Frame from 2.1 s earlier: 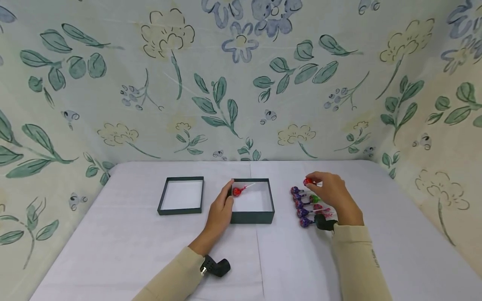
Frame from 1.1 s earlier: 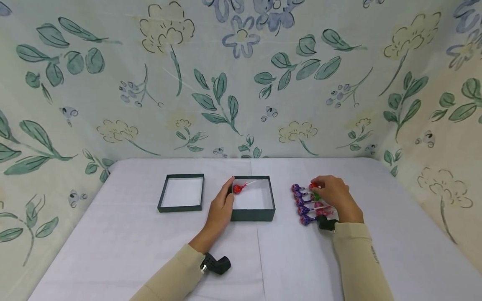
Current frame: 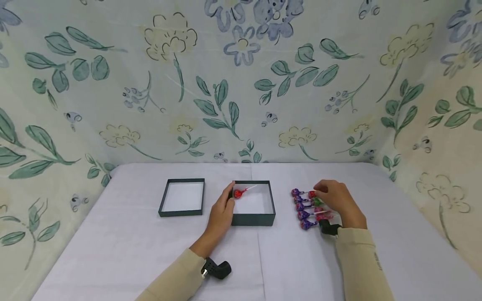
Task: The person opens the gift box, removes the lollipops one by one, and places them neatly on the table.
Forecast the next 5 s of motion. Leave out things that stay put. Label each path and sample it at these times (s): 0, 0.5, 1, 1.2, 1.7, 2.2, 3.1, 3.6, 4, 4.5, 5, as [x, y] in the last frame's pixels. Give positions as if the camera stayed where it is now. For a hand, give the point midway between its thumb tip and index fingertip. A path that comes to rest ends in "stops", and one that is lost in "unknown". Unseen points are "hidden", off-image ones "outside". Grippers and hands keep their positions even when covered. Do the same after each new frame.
right hand: [319, 192] [313, 186] [299, 180] [294, 180] [273, 173] [258, 178] [242, 190] [243, 192] [243, 194] [243, 195] [242, 199]

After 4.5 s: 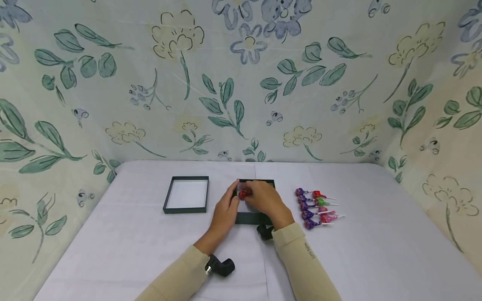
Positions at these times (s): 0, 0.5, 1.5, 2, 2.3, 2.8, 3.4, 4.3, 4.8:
red lollipop: [245, 193] [245, 195] [245, 195] [245, 192] [247, 187] [252, 180] [265, 173] [293, 172] [307, 170]
right hand: [247, 194] [246, 198] [247, 197] [246, 194] [248, 189] [253, 183] [266, 175] [295, 172] [310, 170]

